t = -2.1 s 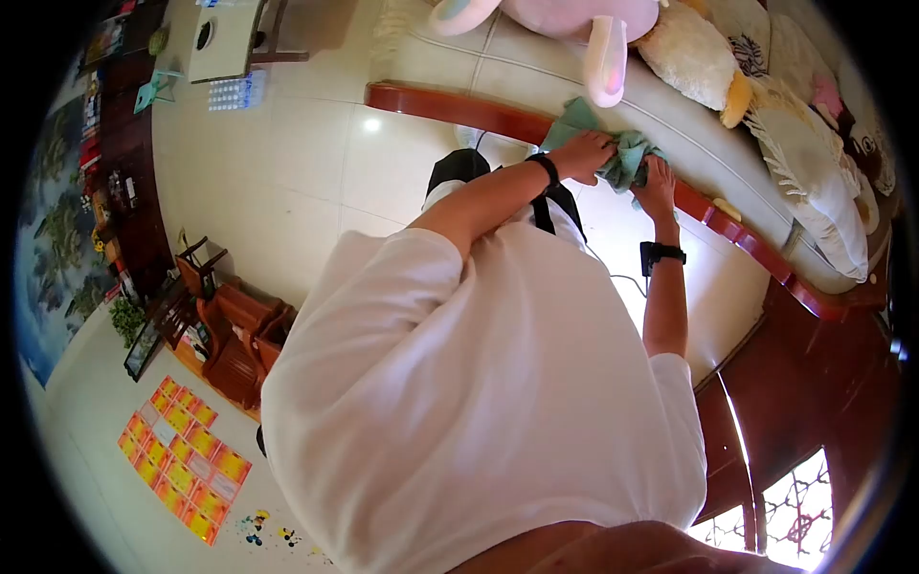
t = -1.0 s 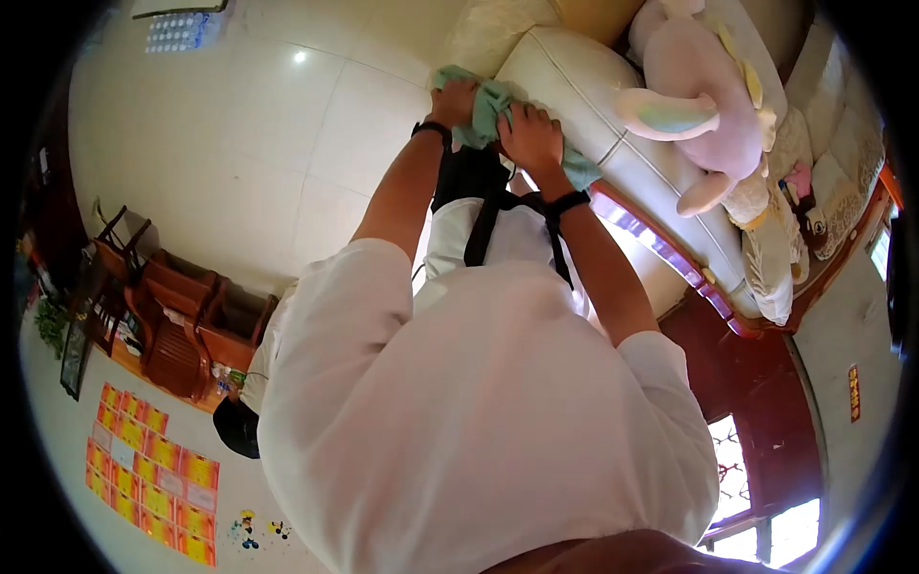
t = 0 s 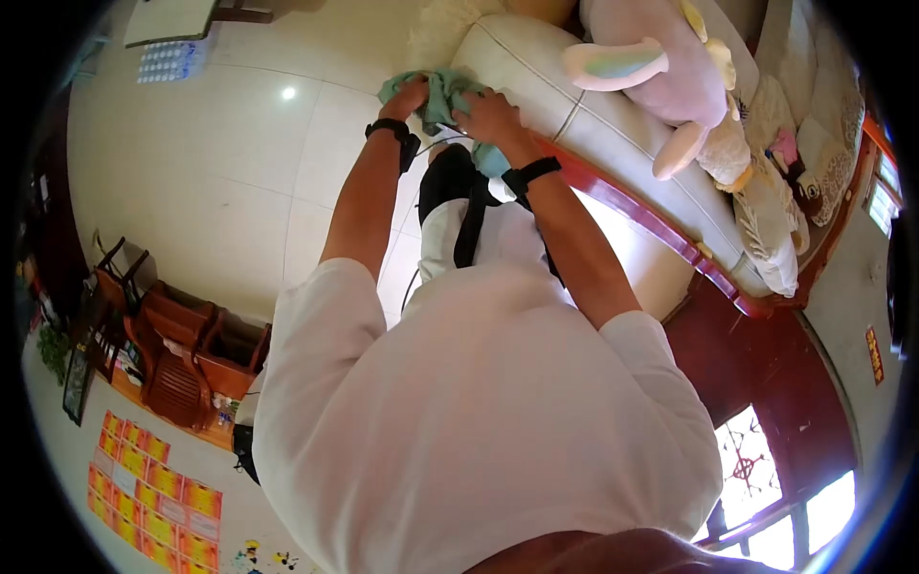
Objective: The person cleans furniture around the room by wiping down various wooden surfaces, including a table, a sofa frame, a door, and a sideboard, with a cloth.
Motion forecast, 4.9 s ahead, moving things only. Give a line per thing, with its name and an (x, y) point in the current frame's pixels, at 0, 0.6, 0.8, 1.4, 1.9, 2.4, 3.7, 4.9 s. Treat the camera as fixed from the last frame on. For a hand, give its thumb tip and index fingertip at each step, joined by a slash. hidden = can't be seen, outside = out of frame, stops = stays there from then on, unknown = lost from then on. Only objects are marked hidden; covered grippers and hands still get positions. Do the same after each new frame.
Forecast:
green cloth: (442, 98) (564, 157) (628, 195) (608, 189) (587, 185) (679, 240) (628, 185) (717, 262)
left hand: (431, 81)/(428, 77) (543, 142)/(527, 126) (608, 190)/(602, 173) (592, 198)/(591, 166) (552, 166)/(526, 146) (657, 230)/(650, 207) (620, 174)/(601, 165) (710, 275)/(707, 267)
right hand: (455, 115)/(465, 98) (594, 184)/(599, 159) (640, 218)/(646, 200) (623, 204)/(629, 188) (614, 227)/(619, 209) (691, 275)/(699, 259) (639, 215)/(651, 202) (696, 272)/(706, 264)

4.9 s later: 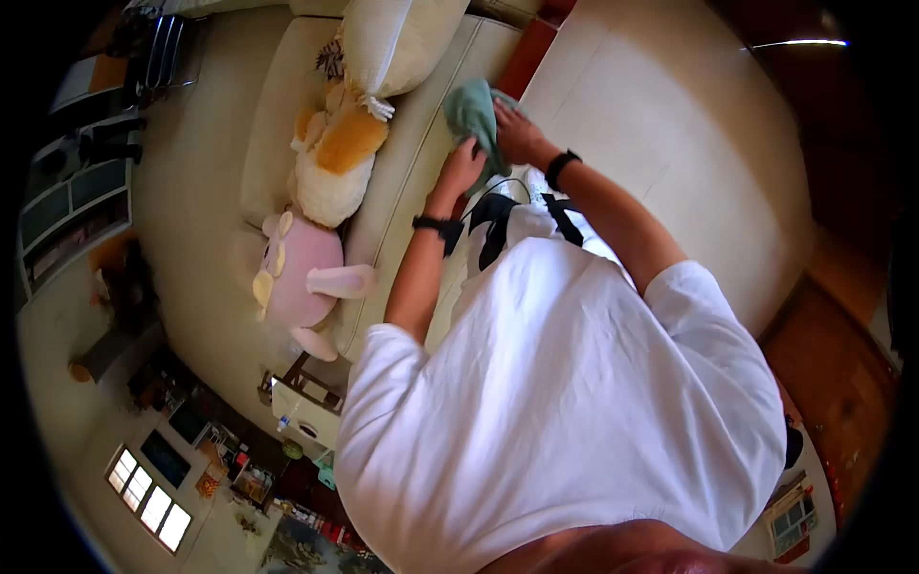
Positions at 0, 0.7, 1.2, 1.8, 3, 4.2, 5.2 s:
green cloth: (474, 115) (464, 121) (464, 131) (465, 121) (517, 58) outside outside
left hand: (483, 149)/(479, 145) (462, 147)/(460, 137) (473, 157)/(465, 132) (494, 156)/(488, 129) (512, 102)/(487, 76) outside outside
right hand: (502, 147)/(493, 119) (488, 165)/(480, 135) (493, 146)/(477, 134) (510, 147)/(482, 133) (561, 83)/(551, 72) outside outside

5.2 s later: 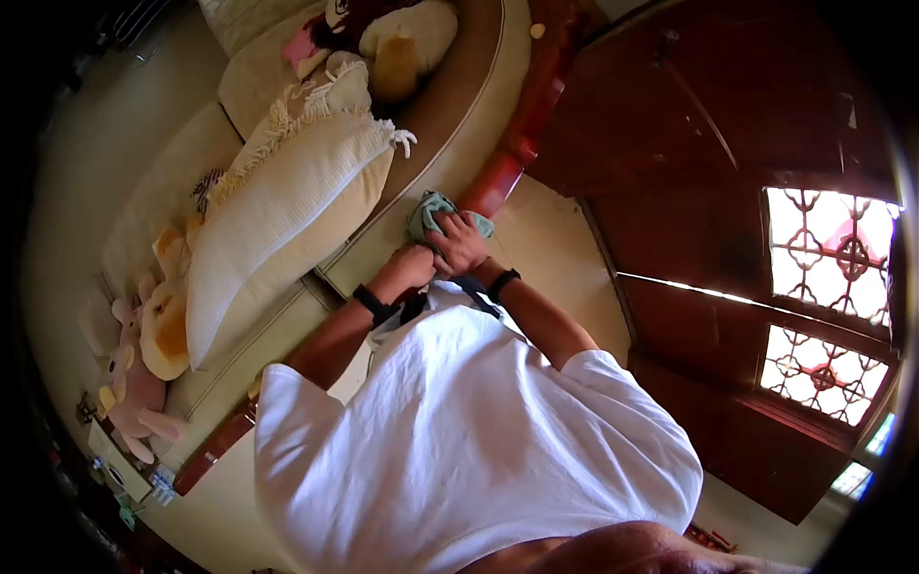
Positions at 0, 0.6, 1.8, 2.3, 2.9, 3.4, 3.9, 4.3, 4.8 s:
green cloth: (432, 215) (472, 160) (520, 138) (531, 122) (693, 105) (688, 103) (654, 78) (704, 129) (721, 164)
left hand: (437, 265)/(431, 262) (489, 200)/(480, 197) (544, 186)/(521, 157) (547, 163)/(548, 130) (682, 113)/(690, 111) (670, 52)/(665, 34) (663, 55)/(663, 46) (658, 63)/(655, 48) (644, 54)/(642, 45)
right hand: (435, 254)/(429, 229) (493, 184)/(485, 165) (532, 144)/(539, 126) (538, 137)/(539, 129) (693, 120)/(705, 113) (689, 109)/(706, 106) (656, 86)/(676, 84) (715, 131)/(724, 133) (732, 164)/(731, 165)

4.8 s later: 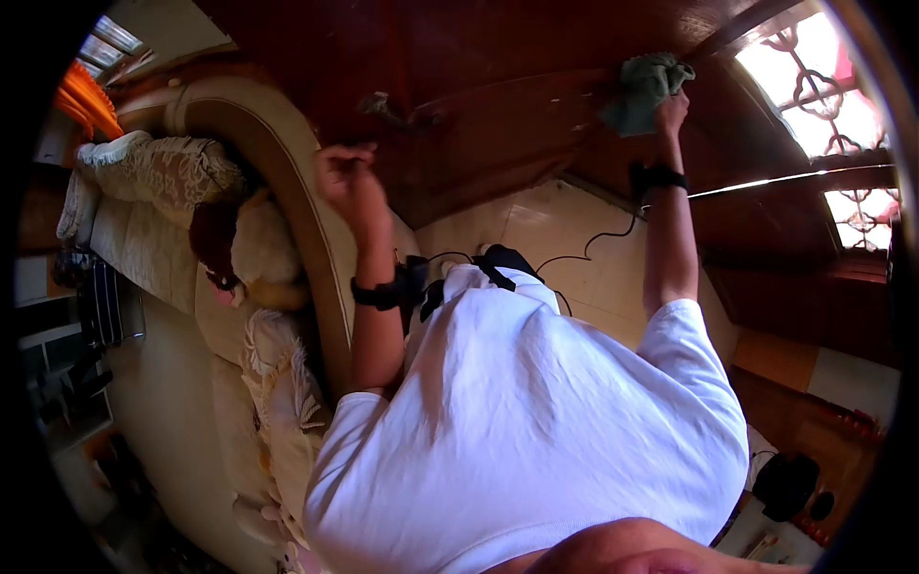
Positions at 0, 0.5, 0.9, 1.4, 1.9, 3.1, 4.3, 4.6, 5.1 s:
green cloth: (646, 90) (602, 97) (570, 96) (365, 166) (389, 203) (568, 147) (488, 271) (529, 275) (585, 344)
dark red wooden door: (517, 93) (488, 111) (478, 122) (503, 114) (520, 115) (495, 140) (509, 176) (565, 213) (553, 275)
left hand: (375, 145)/(356, 145) (320, 114)/(323, 101) (319, 120)/(328, 99) (350, 152)/(374, 137) (358, 176)/(382, 163) (359, 182)/(356, 169) (366, 234)/(373, 198) (409, 284)/(420, 236) (482, 322)/(484, 302)
right hand: (661, 82)/(661, 79) (618, 85)/(620, 78) (534, 97)/(571, 85) (375, 198)/(381, 163) (396, 189)/(392, 186) (574, 133)/(574, 133) (501, 302)/(511, 225) (523, 305)/(540, 255) (570, 359)/(583, 335)

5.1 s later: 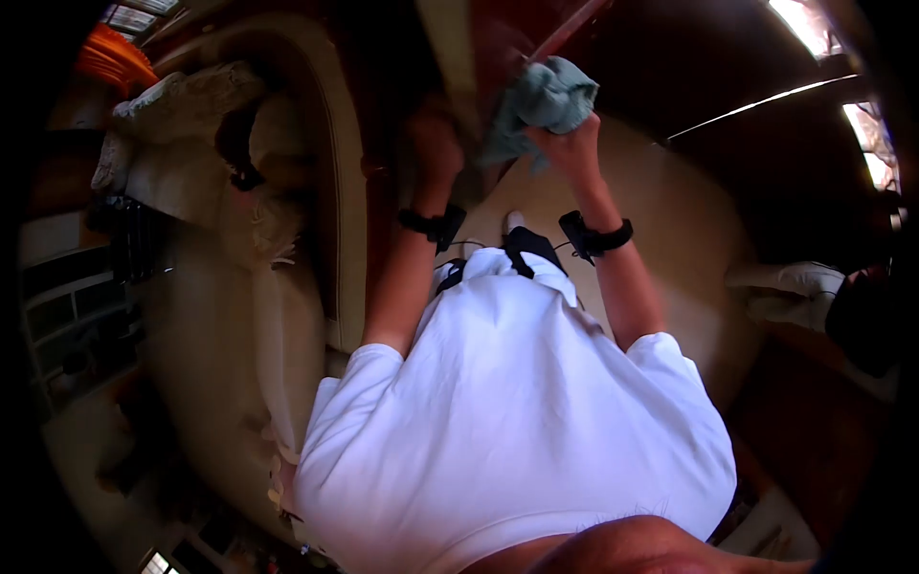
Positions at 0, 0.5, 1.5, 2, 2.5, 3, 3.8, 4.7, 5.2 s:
green cloth: (543, 103) (647, 203) (658, 238) (638, 226) (605, 222) (606, 214) (594, 221) (589, 215) (564, 230)
dark red wooden door: (503, 50) (655, 126) (601, 129) stops
left hand: (441, 111)/(447, 99) (558, 207)/(565, 168) (598, 243)/(597, 220) (584, 237)/(588, 226) (562, 223)/(554, 225) (558, 186)/(562, 180) (569, 223)/(577, 179) (567, 218)/(577, 207) (550, 240)/(557, 225)
right hand: (528, 122)/(537, 91) (643, 195)/(653, 172) (643, 221)/(668, 219) (618, 217)/(643, 207) (608, 218)/(625, 219) (594, 212)/(623, 206) (570, 227)/(587, 209) (579, 222)/(600, 202) (564, 235)/(577, 216)

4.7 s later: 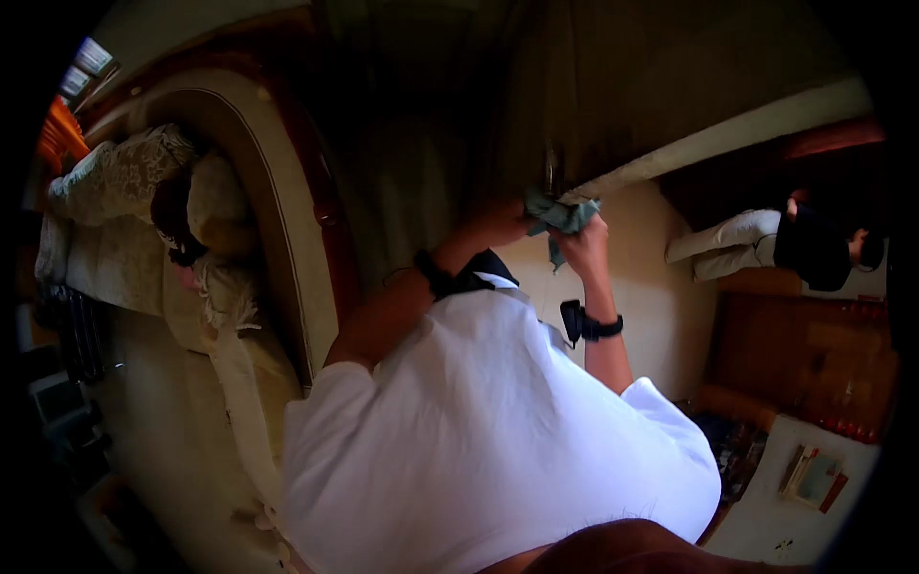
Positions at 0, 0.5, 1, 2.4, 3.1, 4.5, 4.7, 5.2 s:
green cloth: (557, 217) (533, 238) (514, 209) (523, 164) (535, 166) (580, 53) outside (565, 44)
dark red wooden door: (646, 93) (646, 93) (646, 93) (623, 91) (620, 110) (683, 53) (687, 72) (690, 71)
left hand: (536, 225)/(542, 213) (525, 249)/(526, 235) (498, 210)/(494, 182) (539, 144)/(533, 126) (539, 147)/(532, 118) (588, 52)/(583, 40) (652, 1)/outside (569, 41)/(568, 21)
right hand: (552, 225)/(567, 202) (533, 243)/(540, 223) (590, 243)/(593, 216) (616, 174)/(603, 151) (621, 173)/(604, 147) (606, 189)/(607, 166) stops

